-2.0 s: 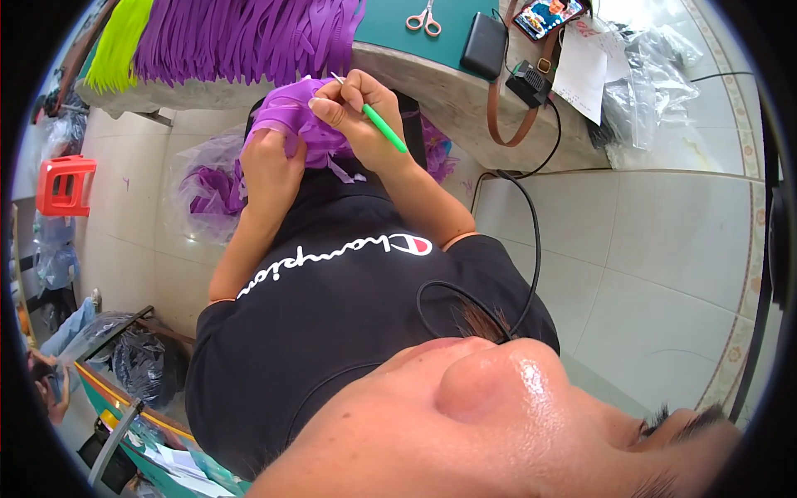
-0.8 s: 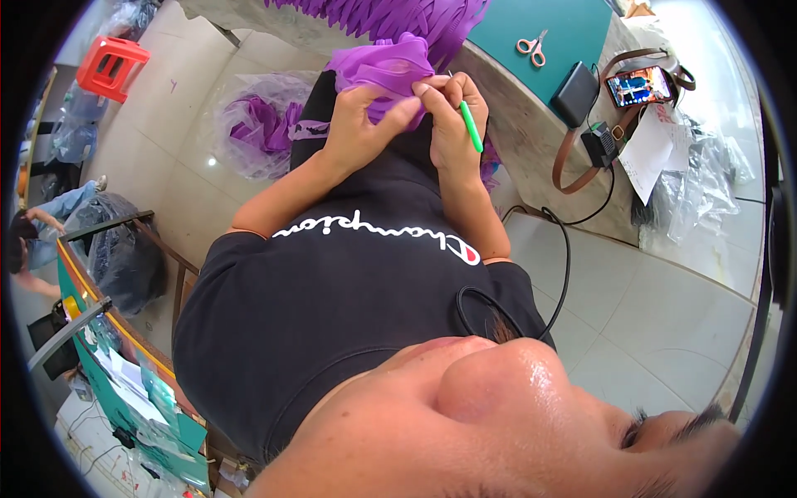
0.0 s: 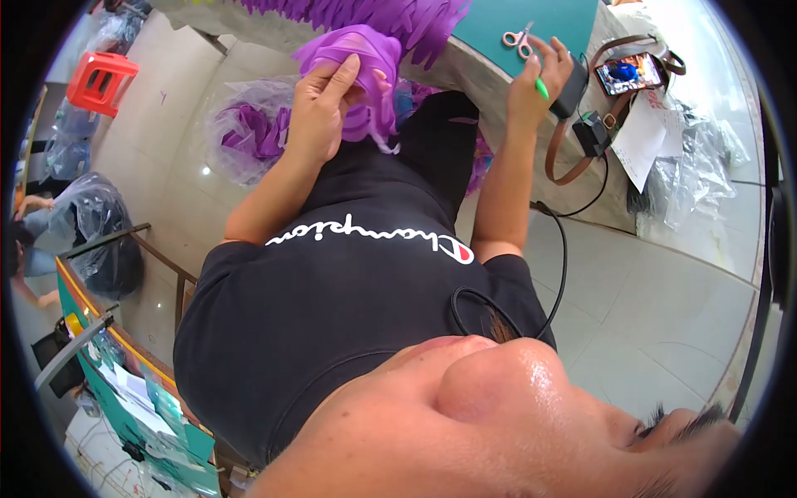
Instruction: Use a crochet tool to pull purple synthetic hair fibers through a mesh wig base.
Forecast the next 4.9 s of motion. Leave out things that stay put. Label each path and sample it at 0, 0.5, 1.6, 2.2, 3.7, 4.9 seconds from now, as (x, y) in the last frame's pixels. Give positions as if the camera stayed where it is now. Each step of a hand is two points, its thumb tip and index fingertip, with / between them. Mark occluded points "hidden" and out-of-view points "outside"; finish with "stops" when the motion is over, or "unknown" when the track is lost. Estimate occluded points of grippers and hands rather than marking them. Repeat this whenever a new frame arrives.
purple strip bundle: (355, 75) (346, 69) (377, 92) (382, 100) (341, 68) (181, 106)
green-handled crochet tool: (540, 86) (509, 24) (461, 107) (462, 110) (425, 39) (544, 107)
small pink scissors: (519, 40) hidden (443, 135) (441, 139) (513, 50) (513, 50)
left hand: (351, 63)/(368, 59) (360, 87)/(360, 73) (365, 117)/(386, 88) (362, 121)/(388, 94) (359, 85)/(350, 48) (206, 32)/(213, 22)
right hand: (538, 49)/(536, 41) (508, 36)/(519, 43) (450, 155)/(446, 162) (448, 165)/(444, 164) (413, 70)/(410, 65) (523, 103)/(517, 105)

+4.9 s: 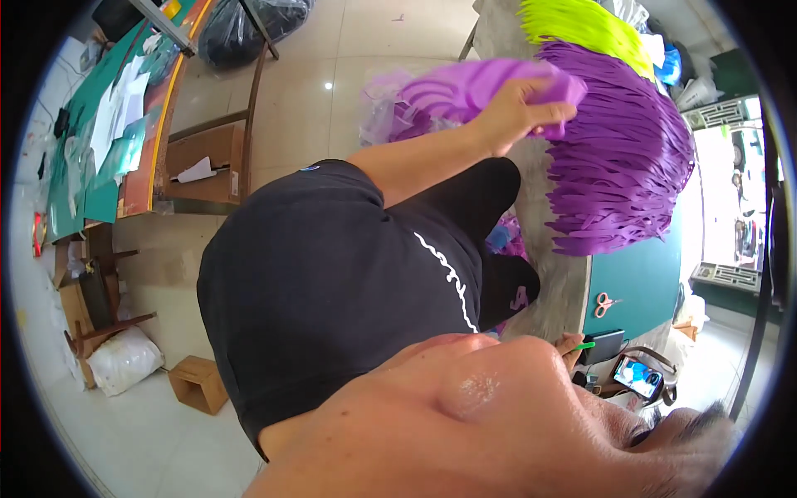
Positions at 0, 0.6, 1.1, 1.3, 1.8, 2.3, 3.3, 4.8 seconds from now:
purple strip bundle: (492, 93) (554, 208) (537, 196) (538, 197) (555, 191) (541, 218) (549, 228) (545, 229)
green-handled crochet tool: (582, 346) hidden hidden hidden hidden hidden (617, 269) (582, 300)
left hand: (566, 105)/(569, 104) (582, 189)/(593, 184) (571, 175)/(581, 177) (569, 167)/(581, 169) (577, 172)/(594, 175) (569, 191)/(592, 198) (571, 214)/(577, 222) (563, 230)/(568, 226)
right hand: (576, 333)/(570, 329) (580, 453)/(575, 434) (577, 494)/(563, 482) (574, 489)/(561, 477) (532, 494)/(543, 475) (564, 243)/(550, 230) (596, 250)/(610, 245) (584, 272)/(579, 263)

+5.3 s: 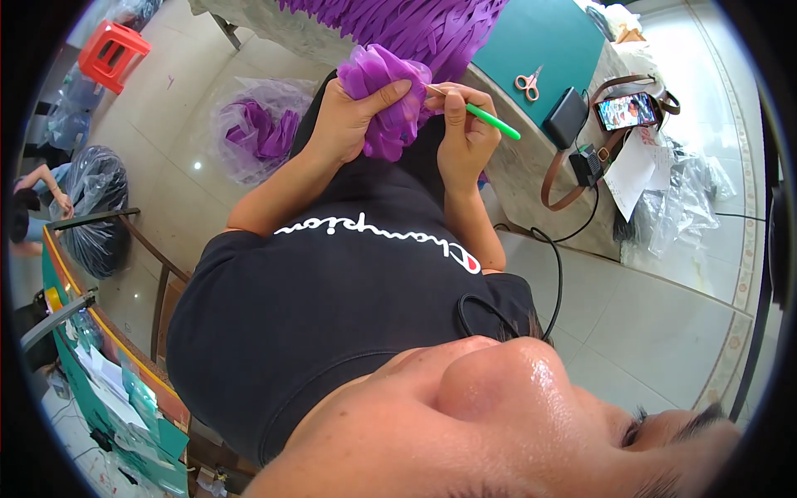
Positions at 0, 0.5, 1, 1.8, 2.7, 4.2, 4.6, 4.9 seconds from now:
purple strip bundle: (389, 100) (406, 109) (378, 102) (385, 99) (271, 74) (363, 151) (339, 120) (363, 144)
green-handled crochet tool: (486, 117) (614, 84) (449, 153) (497, 122) (669, 175) hidden (465, 101) (454, 149)
purple slotted strip: hidden hidden hidden hidden (533, 90) (466, 72) hidden hidden
left hand: (404, 83)/(407, 73) (415, 112)/(413, 108) (396, 75)/(398, 72) (399, 80)/(401, 74) (126, 37)/(96, 50) (386, 165)/(390, 158) (369, 93)/(367, 91) (380, 126)/(381, 126)
right hand: (452, 95)/(446, 92) (592, 49)/(587, 46) (421, 116)/(426, 109) (452, 89)/(452, 93) (680, 185)/(671, 182) unknown

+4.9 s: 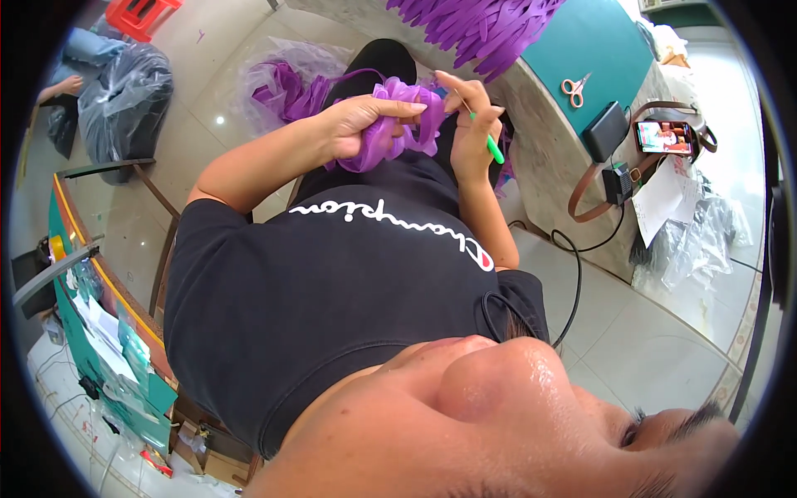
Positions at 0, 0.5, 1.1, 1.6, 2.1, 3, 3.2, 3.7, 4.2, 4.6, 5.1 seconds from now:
purple strip bundle: (396, 122) (391, 110) (391, 101) (391, 96) (370, 98) (352, 83) (345, 71) (355, 93) (372, 84) (368, 76) (357, 92)
green-handled crochet tool: (491, 143) (488, 140) (464, 135) (549, 121) (475, 43) outside outside (443, 96) (472, 101) (460, 91) (529, 55)
left hand: (417, 107)/(417, 106) (416, 96)/(415, 94) (409, 95)/(405, 94) (375, 47)/(375, 48) (375, 43)/(382, 65) (365, 86)/(382, 52) (358, 65)/(373, 48) (364, 66)/(382, 69) (385, 67)/(391, 64) (382, 69)/(388, 62) (379, 76)/(386, 76)
right hand: (487, 107)/(442, 80) (456, 114)/(459, 110) (435, 104)/(439, 104) (527, 106)/(522, 112) (450, 1)/outside outside outside (402, 73)/(425, 81) (433, 79)/(421, 76) (423, 69)/(418, 72) (514, 48)/(497, 50)

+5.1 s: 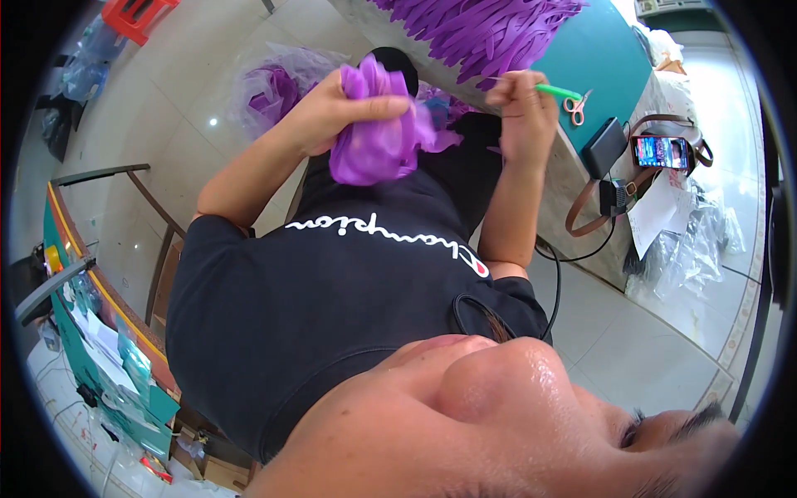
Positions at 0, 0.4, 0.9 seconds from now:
green-handled crochet tool: (550, 90) (448, 158) (439, 151)
left hand: (401, 110)/(406, 107) (398, 79)/(398, 86) (393, 85)/(396, 88)
right hand: (536, 82)/(519, 82) (410, 118)/(419, 111) (412, 114)/(414, 107)

